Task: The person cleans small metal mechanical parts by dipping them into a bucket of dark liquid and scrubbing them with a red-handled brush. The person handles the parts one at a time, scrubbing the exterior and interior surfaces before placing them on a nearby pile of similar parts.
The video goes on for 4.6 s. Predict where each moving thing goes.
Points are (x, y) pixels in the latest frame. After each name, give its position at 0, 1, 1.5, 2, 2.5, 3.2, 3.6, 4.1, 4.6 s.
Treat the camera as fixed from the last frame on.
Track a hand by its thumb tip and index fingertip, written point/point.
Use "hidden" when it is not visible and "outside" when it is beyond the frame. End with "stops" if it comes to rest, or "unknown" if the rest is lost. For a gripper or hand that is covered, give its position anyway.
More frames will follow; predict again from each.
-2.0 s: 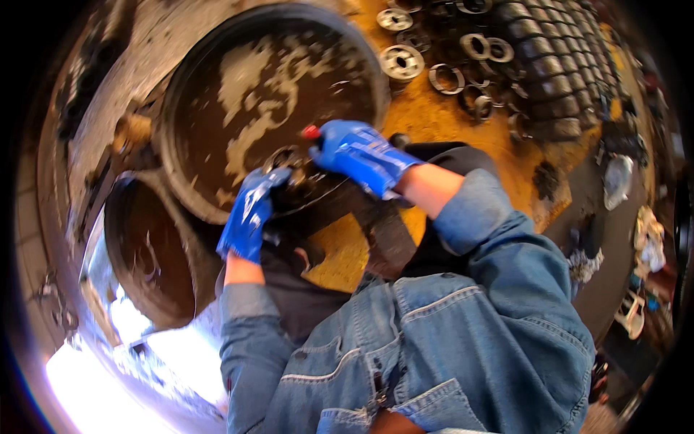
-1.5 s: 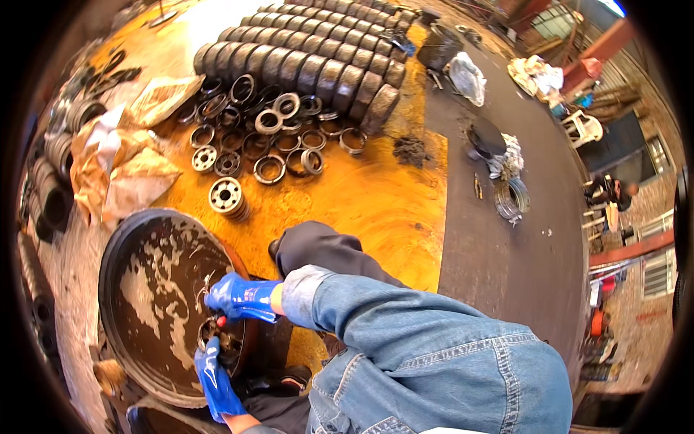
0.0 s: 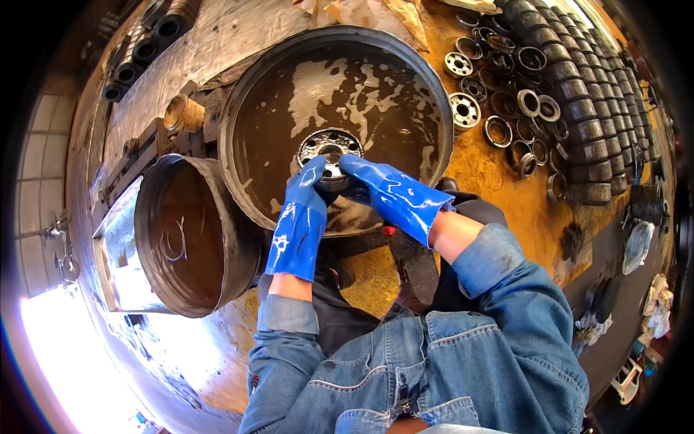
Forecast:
round metal disc with holes: (330, 156) (389, 131) (389, 126) (384, 119) (377, 116) (366, 122) (376, 131) (377, 133) (362, 133)
left hand: (315, 157)/(321, 153) (315, 180)/(312, 179) (326, 193)/(326, 191) (334, 198)/(334, 193) (335, 208)/(334, 195) (313, 193)/(321, 194) (326, 194)/(327, 191) (338, 207)/(318, 192) (335, 201)/(317, 191)
right hand: (349, 160)/(334, 168) (384, 152)/(371, 149) (387, 136)/(376, 137) (383, 143)/(372, 144) (374, 148)/(365, 148) (365, 166)/(356, 164) (370, 149)/(364, 141) (381, 143)/(361, 144) (377, 133)/(352, 140)

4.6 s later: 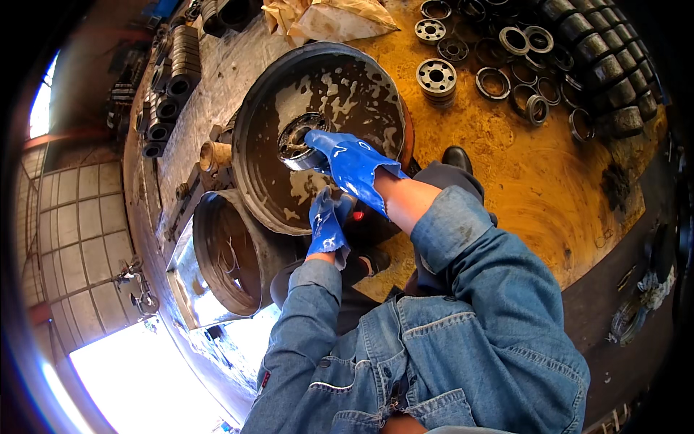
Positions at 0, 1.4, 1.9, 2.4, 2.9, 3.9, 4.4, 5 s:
red-tipped brush: (358, 213) (358, 213) (358, 213) (358, 213) (361, 203) (333, 134) (337, 131) (342, 133)
round metal disc with holes: (307, 141) (444, 79) (445, 79) (440, 68) stops
left hand: (350, 194)/(336, 188) (357, 197)/(338, 193) (357, 200)/(339, 195) (354, 196)/(342, 190) (362, 187)/(358, 184) (289, 137)/(266, 136) (303, 132)/(297, 129) (303, 106)/(304, 92)
right hand: (321, 136)/(313, 146) (455, 80)/(453, 82) (459, 83)/(456, 86) (447, 67)/(456, 67) (380, 183)/(374, 179) (347, 144)/(351, 140) (348, 147)/(350, 140) (354, 148)/(355, 141)

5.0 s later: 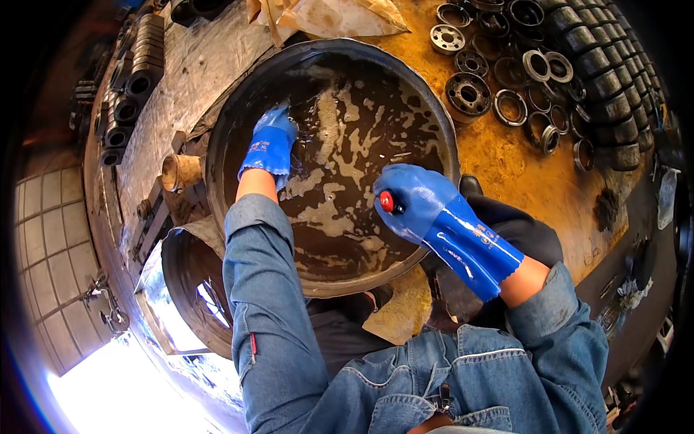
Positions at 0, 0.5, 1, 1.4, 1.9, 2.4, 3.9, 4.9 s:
red-tipped brush: (391, 203) (395, 208) (393, 208) (389, 199) (377, 197) (379, 200) (352, 226) (350, 259)
left hand: (288, 125)/(287, 105) (275, 113)/(281, 107) (281, 122)/(282, 117) unknown
right hand: (385, 205)/(385, 194) (390, 211)/(388, 199) (392, 210)/(392, 198) (385, 202)/(388, 198) (377, 203)/(374, 196) (364, 177)/(369, 189) (339, 215)/(346, 205) (343, 249)/(347, 234)

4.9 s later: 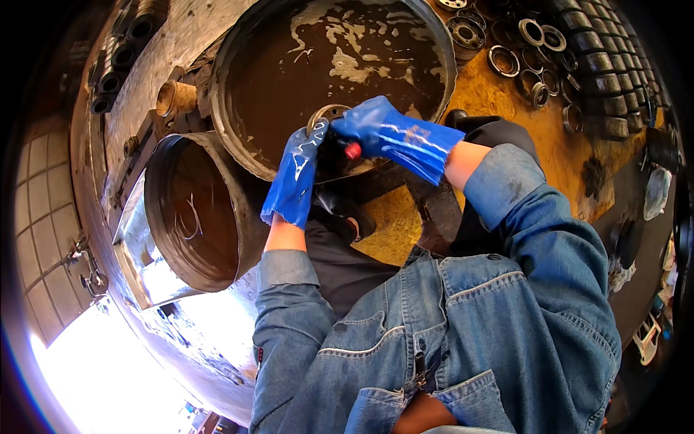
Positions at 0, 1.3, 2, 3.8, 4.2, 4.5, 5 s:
red-tipped brush: (347, 143) (368, 102) (354, 146) (347, 120) (358, 112) (373, 112) (359, 112)
round metal disc with brassy rim: hidden hidden hidden (343, 149) (331, 139) (343, 142) (332, 151)
right hand: (339, 139)/(344, 128) (354, 105)/(358, 122) (343, 134)/(341, 116) (345, 133)/(347, 129) (348, 122)/(358, 128) (363, 126)/(354, 132) (367, 114)/(367, 112)

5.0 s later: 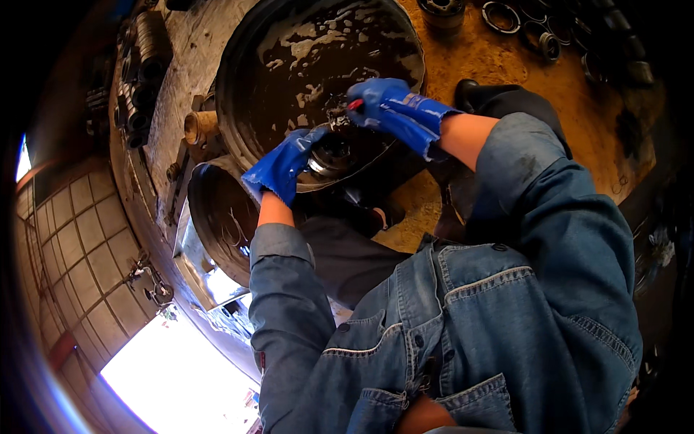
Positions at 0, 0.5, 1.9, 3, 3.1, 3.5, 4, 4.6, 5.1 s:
red-tipped brush: (349, 112) (338, 141) (358, 88) (335, 91) (347, 80) (355, 84) (341, 84) (326, 96) (354, 84)
round metal disc with brassy rim: (331, 154) (332, 155) (332, 146) (332, 140) (337, 134) (349, 130) (331, 138) (331, 146) (340, 132)
left hand: (312, 129)/(313, 129) (314, 128)/(316, 129) (338, 141)/(331, 131) (347, 150)/(330, 127) (345, 151)/(328, 126) (343, 130)/(332, 111) (346, 145)/(327, 125) (350, 152)/(332, 134) (342, 149)/(322, 130)
right hand: (356, 112)/(358, 110) (338, 144)/(322, 134) (350, 89)/(361, 90) (327, 89)/(344, 100) (339, 82)/(350, 89) (354, 101)/(358, 100) (334, 100)/(341, 88) (321, 95)/(339, 104) (349, 89)/(358, 93)

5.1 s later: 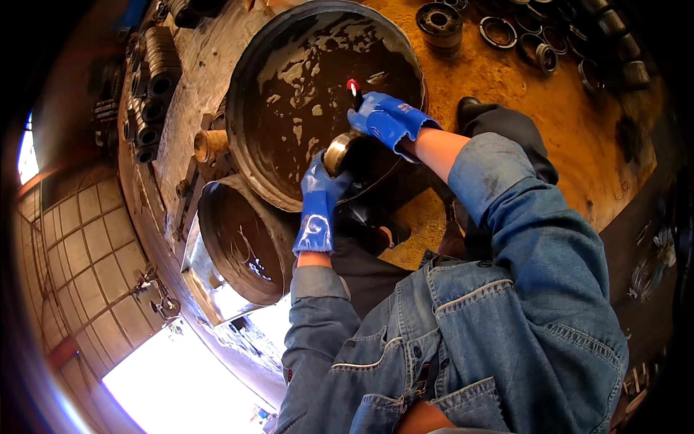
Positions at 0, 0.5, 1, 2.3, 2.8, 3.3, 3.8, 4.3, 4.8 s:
red-tipped brush: (357, 107) (363, 96) (349, 118) (360, 100) (354, 110) (326, 120) (328, 128) (336, 157) (348, 135)
round metal disc with brassy rim: (345, 154) (352, 153) (344, 167) (348, 153) (336, 158) (333, 164) (330, 164) (339, 159) (339, 153)
left hand: (347, 170)/(328, 152) (347, 154)/(332, 142) (356, 176)/(337, 156) (351, 158)/(329, 146) (347, 167)/(328, 154) (332, 169)/(331, 152) (347, 183)/(331, 161) (326, 148)/(327, 151) (323, 148)/(327, 146)
right hand: (352, 112)/(361, 116) (353, 96)/(368, 102) (344, 114)/(361, 125) (355, 104)/(363, 109) (346, 105)/(359, 114) (320, 116)/(328, 130) (325, 129)/(333, 137) (334, 163)/(330, 157) (343, 150)/(354, 148)

